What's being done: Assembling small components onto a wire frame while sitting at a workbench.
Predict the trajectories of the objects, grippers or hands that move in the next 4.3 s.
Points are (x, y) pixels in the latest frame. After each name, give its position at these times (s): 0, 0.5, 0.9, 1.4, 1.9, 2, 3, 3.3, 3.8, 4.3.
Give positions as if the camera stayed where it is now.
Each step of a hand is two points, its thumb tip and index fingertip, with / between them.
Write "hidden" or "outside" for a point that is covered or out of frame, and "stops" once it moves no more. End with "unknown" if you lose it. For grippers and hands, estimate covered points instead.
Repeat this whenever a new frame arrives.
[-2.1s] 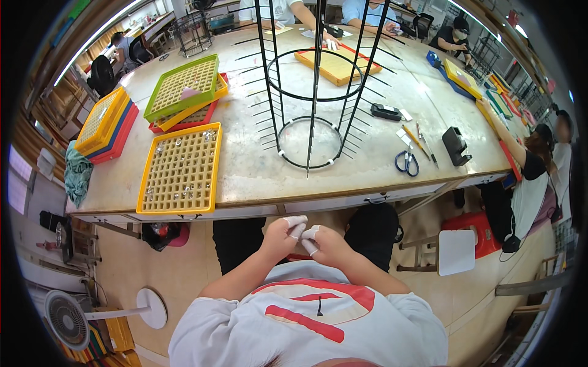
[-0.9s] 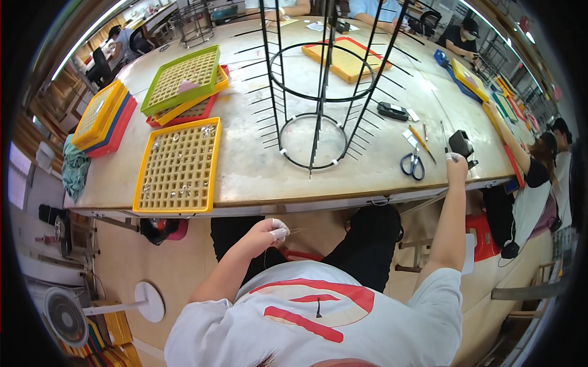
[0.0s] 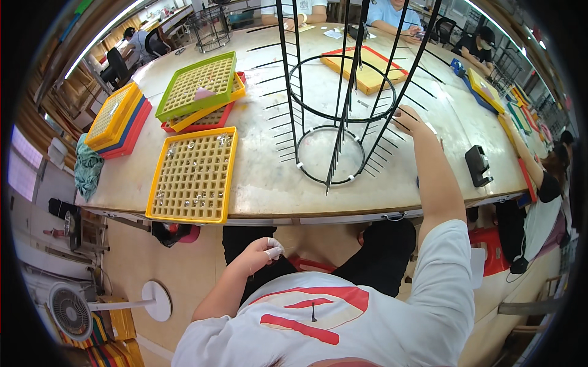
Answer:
thin metal wire: (283, 254) (304, 243) (298, 244) (333, 251) (322, 255) (325, 256) (301, 234) (300, 227) (317, 257) (312, 261)
left hand: (282, 250)/(282, 252) (301, 249)/(301, 250) (295, 247)/(295, 249) (335, 257)/(333, 255) (317, 257)/(316, 253) (319, 260)/(318, 256) (287, 226)/(291, 228) (286, 222)/(289, 218) (313, 258)/(318, 256) (310, 263)/(313, 267)
right hand: (391, 119)/(394, 117) (388, 128)/(391, 125) (400, 108)/(403, 98) (335, 264)/(334, 238) (330, 261)/(327, 255) (331, 260)/(329, 254) (330, 247)/(321, 244) (319, 262)/(316, 258) (320, 262)/(324, 261) (315, 264)/(315, 257)

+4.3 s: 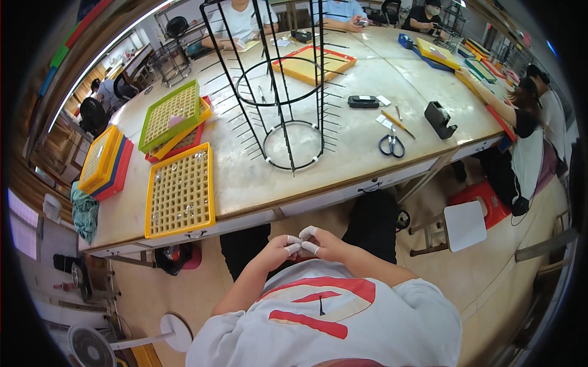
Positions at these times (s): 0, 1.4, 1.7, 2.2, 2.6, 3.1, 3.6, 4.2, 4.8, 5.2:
thin metal wire: (301, 244) (302, 240) (299, 247) (303, 236) (300, 233) (312, 221) (297, 230) (304, 245) (308, 237) (307, 238)
left hand: (300, 247)/(304, 250) (300, 236)/(301, 238) (299, 239)/(299, 243) (303, 243)/(305, 229) (296, 236)/(298, 235) (300, 233)/(301, 218) (300, 237)/(298, 224) (300, 242)/(300, 243) (307, 245)/(304, 230) (305, 243)/(304, 236)
right hand: (304, 246)/(304, 240) (304, 236)/(303, 234) (303, 246)/(300, 245) (307, 228)/(307, 228) (302, 231)/(301, 232) (316, 219)/(317, 221) (302, 230)/(300, 232) (304, 239)/(304, 237) (310, 230)/(311, 230) (310, 230)/(309, 231)

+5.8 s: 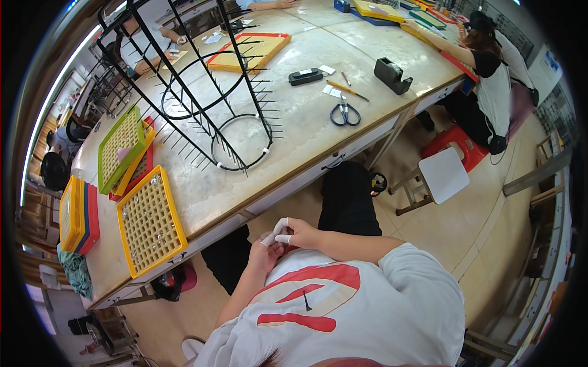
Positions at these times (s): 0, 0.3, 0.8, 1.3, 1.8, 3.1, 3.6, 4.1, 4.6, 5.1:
left hand: (270, 233)/(274, 233) (270, 233)/(276, 231) (266, 234)/(262, 228) (272, 236)/(274, 233) (265, 232)/(267, 231) (273, 248)/(276, 242) (269, 234)/(269, 230) (269, 236)/(269, 231) (281, 243)/(279, 237) (267, 234)/(263, 231)

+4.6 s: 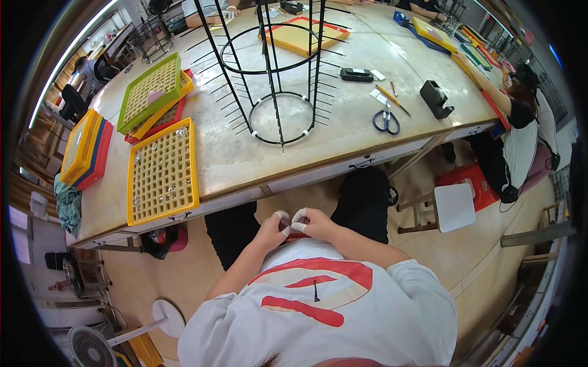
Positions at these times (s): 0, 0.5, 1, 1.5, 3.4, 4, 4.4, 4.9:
thin metal wire: (290, 225) (289, 215) (291, 217) (292, 224) (293, 222) (293, 220) (303, 213) (308, 213)
left hand: (290, 228)/(289, 221) (279, 215)/(276, 210) (284, 217)/(283, 213) (290, 226)/(290, 222) (290, 223)/(289, 217) (291, 221)/(292, 217) (297, 218)/(296, 209) (303, 222)/(305, 216)
right hand: (295, 225)/(294, 223) (295, 221)/(295, 218) (296, 220)/(296, 217) (296, 226)/(294, 223) (294, 227)/(294, 223) (296, 225)/(294, 218) (302, 220)/(301, 214) (307, 217)/(304, 214)

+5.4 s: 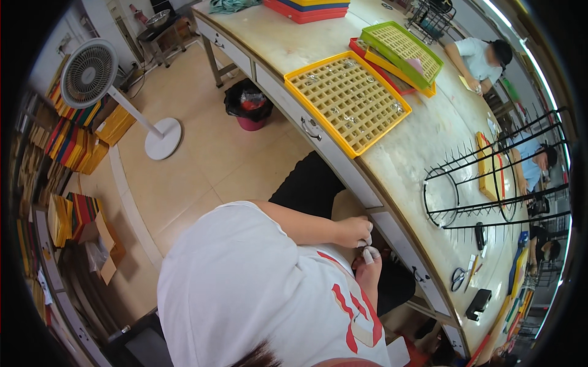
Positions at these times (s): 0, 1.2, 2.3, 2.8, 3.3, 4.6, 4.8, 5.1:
thin metal wire: (368, 245) (348, 239) hidden hidden hidden hidden hidden hidden
left hand: (365, 244)/(367, 244) (348, 241)/(350, 240) (326, 225)/(333, 226) (328, 228)/(335, 229) (339, 231)/(339, 229) (235, 67)/(245, 63) (238, 173)/(236, 173) (231, 180)/(230, 183)
right hand: (365, 253)/(366, 249) (352, 238)/(343, 239) unknown

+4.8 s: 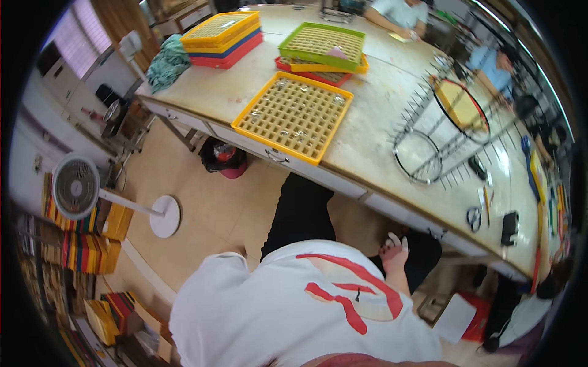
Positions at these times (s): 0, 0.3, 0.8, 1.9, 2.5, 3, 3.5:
left hand: (241, 218)/(240, 219) (238, 227)/(238, 230) (326, 220)/(333, 209) (334, 226)/(339, 221) stops
right hand: (406, 240)/(391, 238) (403, 245)/(386, 243) (415, 273)/(402, 267) (404, 253)/(388, 249) stops

